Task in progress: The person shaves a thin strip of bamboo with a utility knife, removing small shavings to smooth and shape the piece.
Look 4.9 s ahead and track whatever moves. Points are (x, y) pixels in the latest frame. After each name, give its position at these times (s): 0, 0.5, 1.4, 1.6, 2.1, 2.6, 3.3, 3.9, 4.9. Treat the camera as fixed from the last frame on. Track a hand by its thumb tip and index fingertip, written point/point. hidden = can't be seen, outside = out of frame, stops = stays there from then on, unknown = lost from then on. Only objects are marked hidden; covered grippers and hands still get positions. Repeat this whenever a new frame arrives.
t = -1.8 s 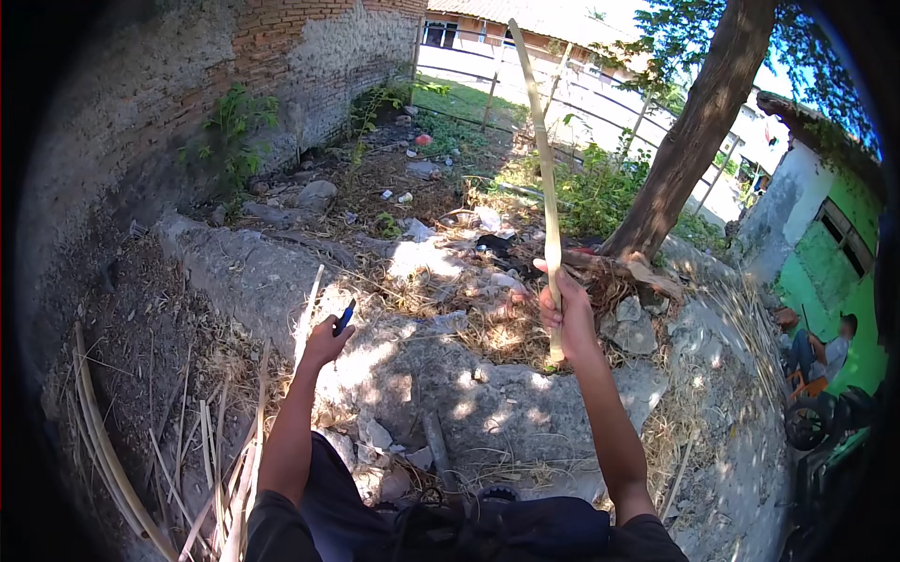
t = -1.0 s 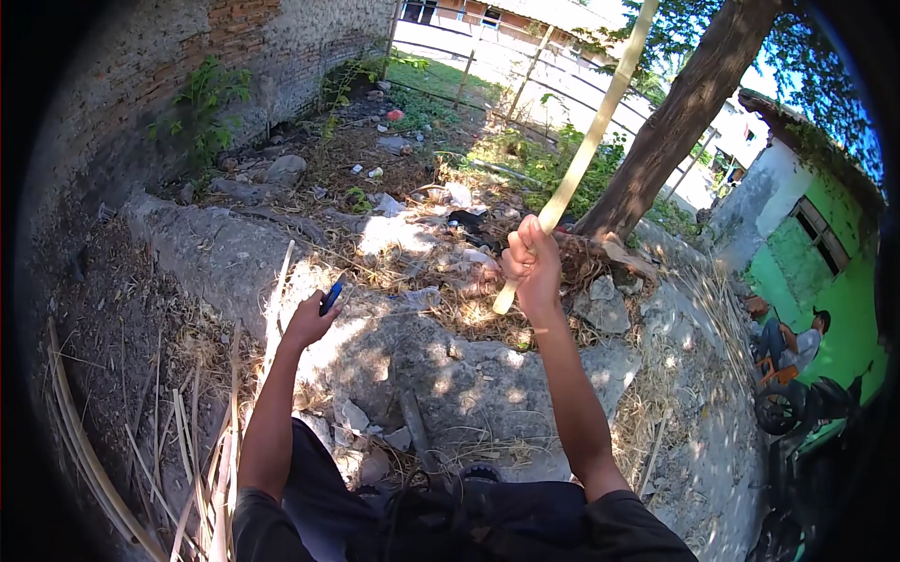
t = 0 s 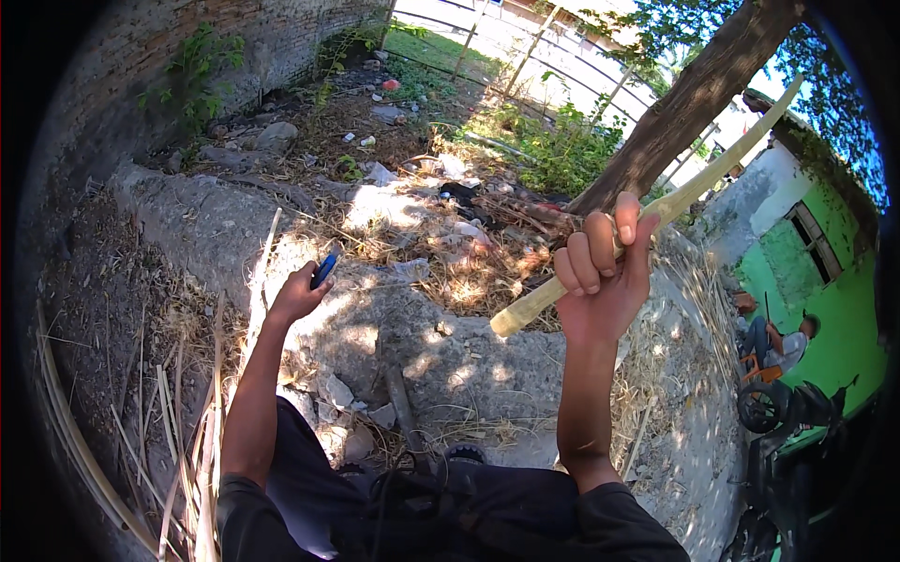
carved bamboo strip: (699, 184) (671, 176) (616, 150) (597, 152) (553, 151) (542, 143) (420, 200) (390, 221) (393, 210)
blue utility knife: (323, 271) (329, 273) (339, 276) (341, 277) (341, 278) (340, 280) (361, 296) (375, 328) (368, 307)
left hand: (331, 282)/(316, 282) (338, 283)/(323, 282) (349, 287)/(332, 285) (350, 288)/(333, 287) (350, 290)/(335, 286) (351, 291)/(334, 285) (373, 308)/(363, 292) (387, 345)/(379, 320) (378, 323)/(369, 302)
right hand: (659, 216)/(630, 243) (631, 208)/(604, 231) (580, 202)/(551, 232) (588, 205)/(535, 233) (573, 212)/(487, 257) (546, 216)/(488, 261) (468, 267)/(450, 349) (444, 288)/(441, 375) (446, 287)/(446, 364)

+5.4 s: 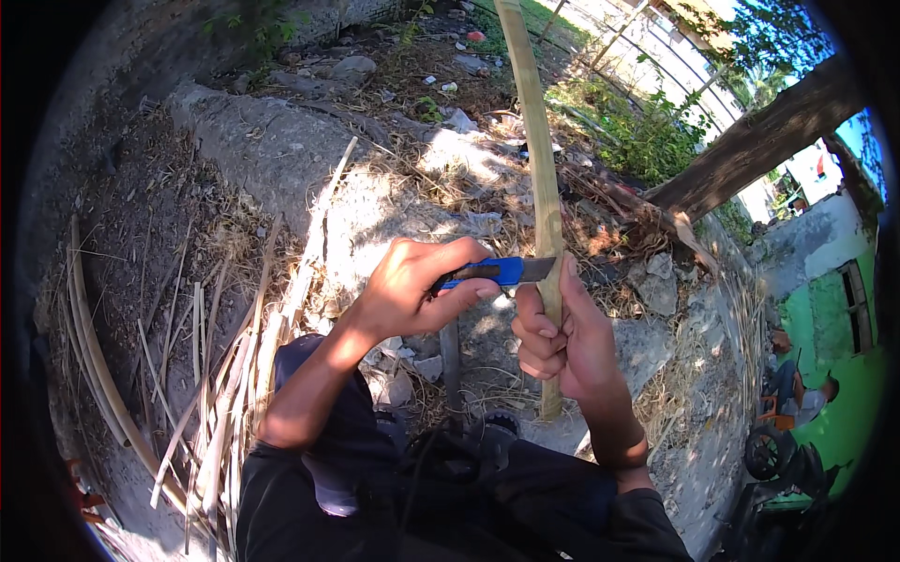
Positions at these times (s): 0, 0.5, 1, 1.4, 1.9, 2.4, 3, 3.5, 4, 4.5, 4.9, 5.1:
carved bamboo strip: (540, 157) (522, 153) (516, 156) (486, 163) (478, 167) (472, 168) (447, 170) (402, 164) (375, 227) (378, 257) (384, 255) (396, 244)
blue utility knife: (481, 274) (456, 233) (418, 210) (422, 216) (417, 217) (419, 220) (420, 224) (412, 230) (418, 219) (418, 220) (420, 219) (411, 207)
left hand: (492, 293)/(482, 270) (463, 244)/(453, 230) (463, 232)/(425, 237) (484, 255)/(440, 239) (475, 252)/(430, 236) (473, 255)/(431, 237) (468, 265)/(435, 243) (466, 273)/(439, 243) (476, 284)/(460, 253) (476, 290)/(436, 251) (478, 288)/(433, 252) (471, 275)/(429, 243)
right hand: (579, 249)/(550, 333) (567, 257)/(531, 337) (562, 255)/(503, 324) (536, 265)/(478, 295) (532, 259)/(468, 298) (531, 263)/(481, 336) (528, 270)/(475, 348) (503, 296)/(483, 322) (516, 310)/(533, 278) (528, 303)/(538, 260) (531, 303)/(540, 261) (542, 297)/(553, 255)

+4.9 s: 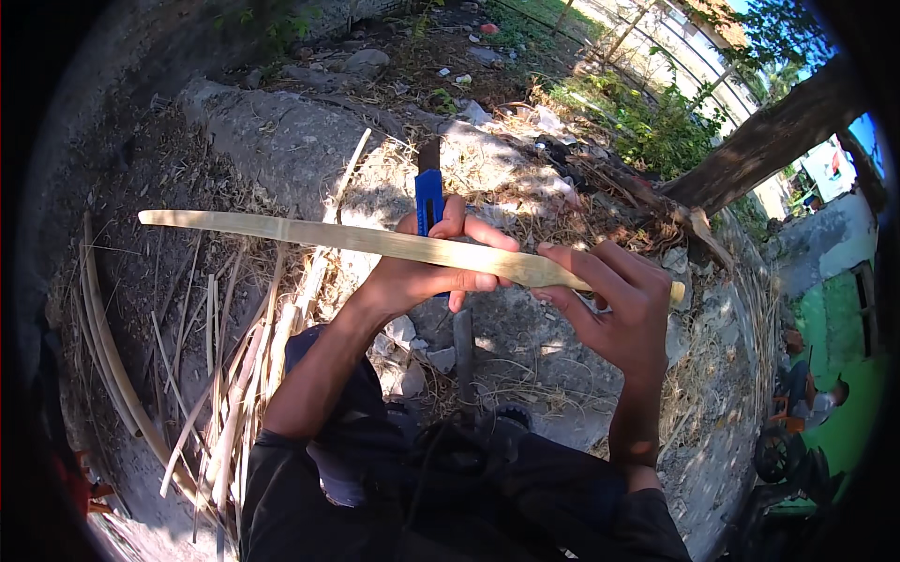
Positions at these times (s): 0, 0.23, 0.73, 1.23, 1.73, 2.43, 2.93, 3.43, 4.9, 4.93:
carved bamboo strip: (394, 244) (406, 234) (416, 210) (454, 196) (455, 208) (441, 220) (444, 184) (438, 205) (450, 227) (451, 226)
blue utility knife: (430, 208) (421, 197) (410, 192) (368, 185) (341, 177) (325, 173) (372, 167) (333, 165) (320, 164) (322, 162)
left hand: (488, 278)/(443, 241) (482, 265)/(439, 232) (465, 240)/(440, 211) (426, 198)/(406, 187) (373, 151)/(355, 168) (346, 141)/(331, 160) (412, 153)/(383, 164) (366, 140)/(344, 158) (353, 136)/(333, 154) (356, 137)/(334, 155)
right hand: (542, 293)/(550, 251) (553, 288)/(563, 245) (597, 275)/(605, 240) (644, 298)/(655, 266) (600, 345)/(604, 319) (573, 364)/(570, 353) (551, 338)/(544, 325) (559, 363)/(552, 357) (585, 371)/(594, 353) (583, 369)/(592, 351)

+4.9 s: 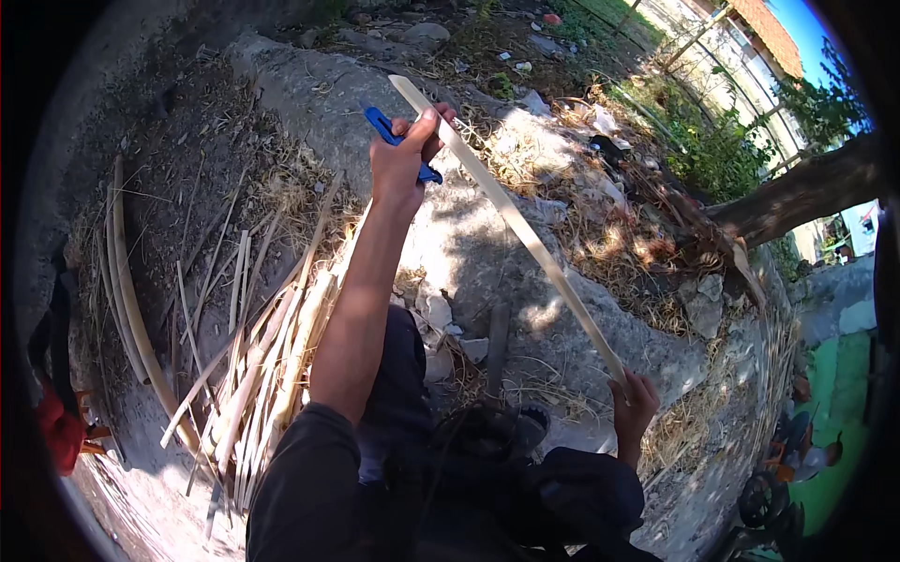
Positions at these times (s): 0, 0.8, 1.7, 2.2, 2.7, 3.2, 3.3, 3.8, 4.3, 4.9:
carved bamboo strip: (516, 222) (475, 140) (508, 151) (522, 143) (521, 140) (509, 140) (508, 139) (513, 141) (538, 136) (571, 184)
blue utility knife: (390, 133) (416, 139) (445, 141) (468, 152) (459, 145) (445, 142) (443, 142) (452, 142) (554, 192) (661, 182)
left hand: (431, 113)/(403, 127) (460, 118)/(433, 135) (504, 141)/(471, 145) (520, 150)/(481, 152) (505, 138)/(476, 149) (510, 146)/(472, 149) (507, 144)/(467, 149) (517, 151)/(475, 150) (580, 213)/(565, 212) (595, 233)/(590, 189)
right hand: (613, 383)/(625, 367) (579, 280)/(585, 259) (576, 308)/(545, 314) (588, 328)/(560, 332) (591, 326)/(597, 306) (592, 326)/(603, 303) (590, 328)/(600, 305) (578, 337)/(584, 316) (578, 245)/(594, 211) (696, 177)/(675, 159)

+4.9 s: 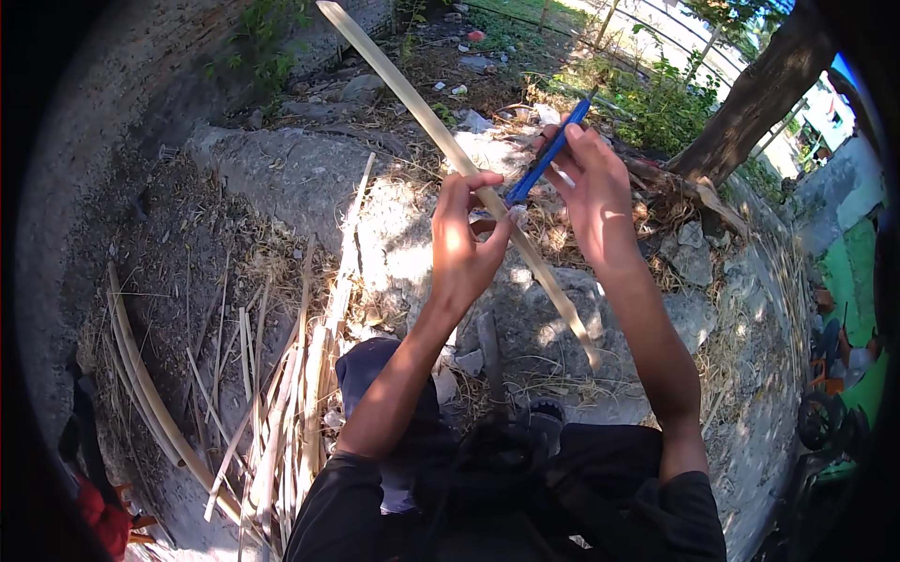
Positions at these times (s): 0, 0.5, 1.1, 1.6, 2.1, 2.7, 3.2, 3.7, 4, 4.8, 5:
carved bamboo strip: (477, 181) (533, 195) (545, 147) (513, 293) (491, 303) (476, 288) stops
blue utility knife: (551, 149) (577, 172) (642, 136) (554, 324) (504, 357) (494, 336) (492, 336) (486, 336) stops
left hand: (514, 215)/(494, 179) (539, 228)/(497, 158) (512, 171)/(511, 191) (468, 358)/(482, 364) (475, 379)/(467, 365) (461, 349)/(449, 359) (460, 350)/(447, 365) (457, 345)/(447, 360) stops
right hand: (578, 130)/(560, 124) (543, 181)/(538, 167) (593, 118)/(587, 123) (538, 334)/(540, 311) (492, 376)/(494, 348) (483, 352)/(481, 323) (481, 351)/(481, 319) (478, 349)/(477, 316) stops

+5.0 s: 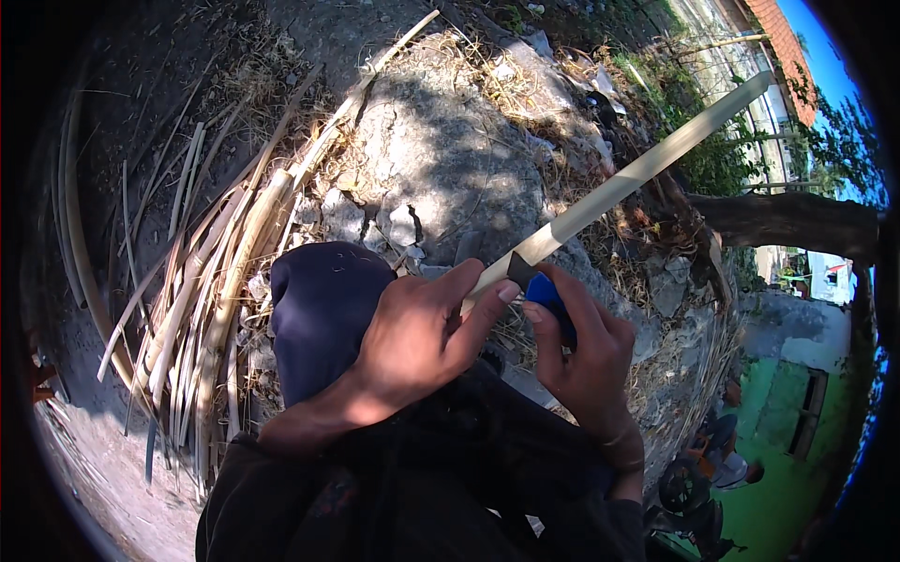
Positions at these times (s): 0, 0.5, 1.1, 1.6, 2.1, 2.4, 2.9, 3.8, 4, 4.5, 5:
blue utility knife: (544, 296) (580, 289) (554, 290) (550, 289) (544, 288) (560, 284) (555, 291) (551, 287) (553, 282) (565, 292) (541, 290)
left hand: (507, 291)/(478, 301) (509, 303)/(491, 297) (510, 310)/(503, 292) (514, 309)/(491, 301) (516, 310)/(494, 299) (501, 307)/(506, 281) (493, 288)/(483, 307) (493, 290)/(481, 303) (497, 284)/(481, 297) (492, 288)/(480, 305) (498, 290)/(484, 298)
right hand: (527, 307)/(541, 268) (562, 303)/(562, 284) (535, 299)/(553, 269) (535, 302)/(552, 270) (530, 301)/(546, 267) (541, 292)/(561, 259) (539, 302)/(555, 265) (537, 298)/(553, 262) (538, 292)/(555, 259) (557, 296)/(573, 268) (532, 300)/(545, 265)

